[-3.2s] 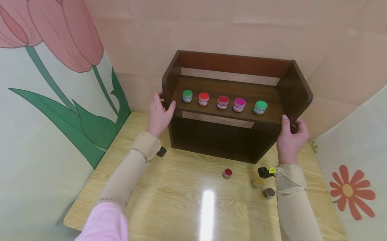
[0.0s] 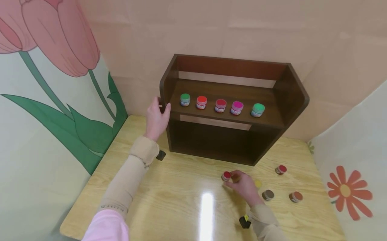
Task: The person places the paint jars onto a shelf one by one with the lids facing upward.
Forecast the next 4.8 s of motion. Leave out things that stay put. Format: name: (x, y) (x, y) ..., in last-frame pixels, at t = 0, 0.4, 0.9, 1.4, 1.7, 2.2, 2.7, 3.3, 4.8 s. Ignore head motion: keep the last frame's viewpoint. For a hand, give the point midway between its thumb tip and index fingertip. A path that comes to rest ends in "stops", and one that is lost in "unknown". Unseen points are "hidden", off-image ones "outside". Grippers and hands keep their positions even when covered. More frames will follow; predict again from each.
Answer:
red-lidded paint jar: (226, 176) (226, 176) (226, 176) (227, 177) (226, 176) (223, 170) (211, 157) (200, 149) (185, 144)
right hand: (237, 179) (236, 178) (237, 178) (236, 178) (235, 176) (230, 170) (219, 158) (207, 149) (195, 144)

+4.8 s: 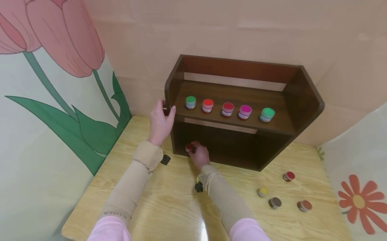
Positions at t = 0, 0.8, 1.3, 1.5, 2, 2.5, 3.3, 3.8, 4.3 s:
right hand: (199, 147) (211, 145) (223, 146) (230, 147) (250, 155) (269, 169) (276, 183) (274, 188) (273, 191)

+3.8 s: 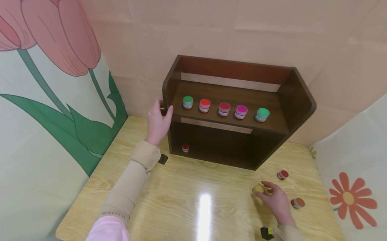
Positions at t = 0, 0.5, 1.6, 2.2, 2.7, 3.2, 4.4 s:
yellow-lidded paint jar: (258, 190) (258, 190) (258, 188) (253, 169) (249, 165) (236, 159) (207, 146)
right hand: (268, 186) (268, 190) (267, 186) (261, 169) (257, 165) (245, 158) (216, 146)

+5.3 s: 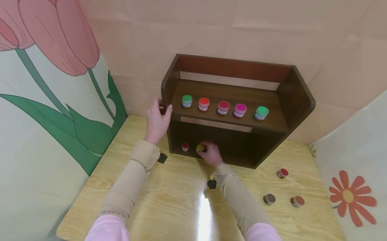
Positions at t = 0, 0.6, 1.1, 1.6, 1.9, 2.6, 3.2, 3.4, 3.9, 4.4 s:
right hand: (209, 148) (209, 149) (209, 148) (212, 150) (219, 149) (238, 148) (269, 158) (281, 162) (289, 175) (283, 186)

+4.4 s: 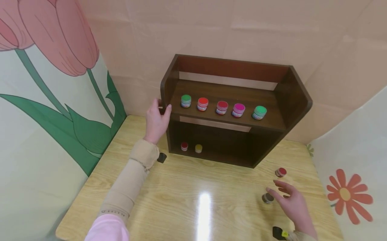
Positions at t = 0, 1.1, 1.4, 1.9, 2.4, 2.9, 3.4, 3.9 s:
dark brown-lidded paint jar: (268, 198) (268, 197) (268, 197) (269, 195) (266, 189) (259, 181) (248, 174) (241, 169)
right hand: (281, 184) (278, 197) (277, 197) (278, 196) (275, 189) (267, 181) (258, 174) (251, 170)

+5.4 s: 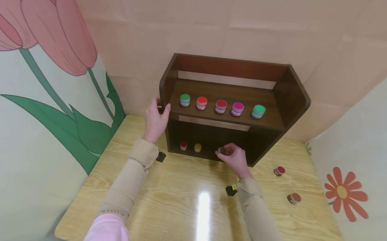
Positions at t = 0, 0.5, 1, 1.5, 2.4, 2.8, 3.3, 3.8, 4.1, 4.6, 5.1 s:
dark brown-lidded paint jar: (221, 151) (216, 149) (214, 146) (212, 148) stops
right hand: (230, 152) (224, 149) (223, 147) (221, 149) (219, 150) (218, 150) (224, 145) (235, 142) (240, 143) (265, 149) (298, 158)

